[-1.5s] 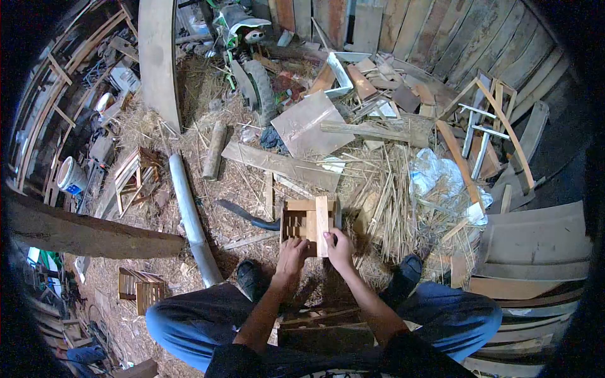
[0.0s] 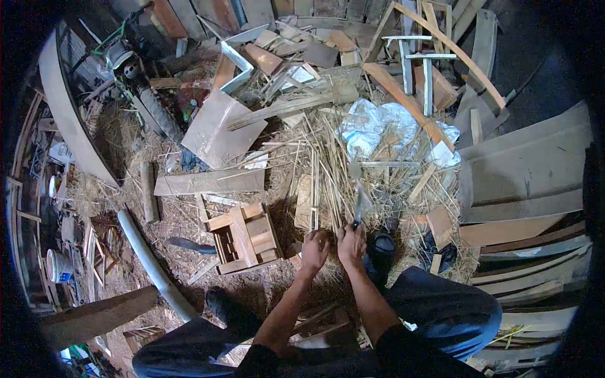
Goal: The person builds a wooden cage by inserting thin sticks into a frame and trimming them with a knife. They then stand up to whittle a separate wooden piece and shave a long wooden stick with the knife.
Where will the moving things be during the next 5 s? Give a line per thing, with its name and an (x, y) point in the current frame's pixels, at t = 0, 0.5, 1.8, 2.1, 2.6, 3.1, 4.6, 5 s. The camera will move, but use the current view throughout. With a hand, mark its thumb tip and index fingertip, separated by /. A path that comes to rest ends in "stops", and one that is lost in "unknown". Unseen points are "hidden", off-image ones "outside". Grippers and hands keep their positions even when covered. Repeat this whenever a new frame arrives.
knife with dark handle: (358, 210) (347, 221) (343, 214) (306, 240) (274, 297) (246, 316) (220, 325) (209, 317)
long thin wooden stick: (313, 194) (313, 194) (313, 211) (296, 232) (256, 172) (226, 237) (271, 190) (260, 179)
left hand: (328, 240)/(323, 231) (317, 240)/(318, 233) (317, 251)/(319, 252) (284, 287)/(288, 277) (241, 341)/(242, 317) (243, 349)/(244, 334) (241, 317)/(256, 302) (228, 323)/(244, 325)
right hand: (341, 228)/(346, 224) (325, 234)/(329, 237) (326, 229)/(330, 226) (288, 237)/(295, 234) (230, 309)/(238, 298) (214, 345)/(225, 327) (260, 345)/(245, 321) (258, 333)/(241, 324)

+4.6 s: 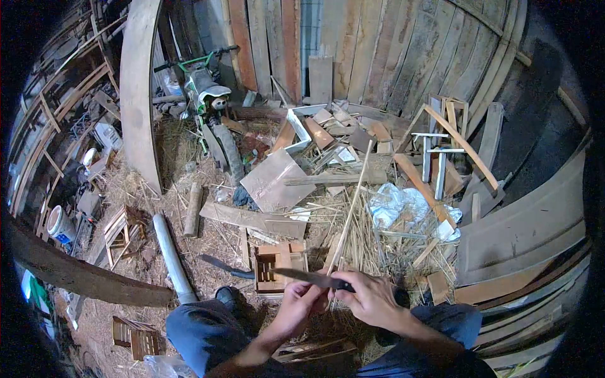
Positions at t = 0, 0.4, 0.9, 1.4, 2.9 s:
knife with dark handle: (314, 278) (303, 276) (312, 277) (318, 275) (299, 247)
long thin wooden stick: (350, 215) (349, 207) (348, 214) (351, 217) (320, 216)
left hand: (323, 279)/(332, 273) (314, 281)/(324, 285) (315, 283)/(321, 289) (316, 283)/(321, 287) (299, 279)/(303, 277)
right hand: (336, 292)/(335, 272) (332, 290)/(330, 275) (347, 282)/(338, 274) (352, 279)/(343, 273) (328, 261)/(329, 251)

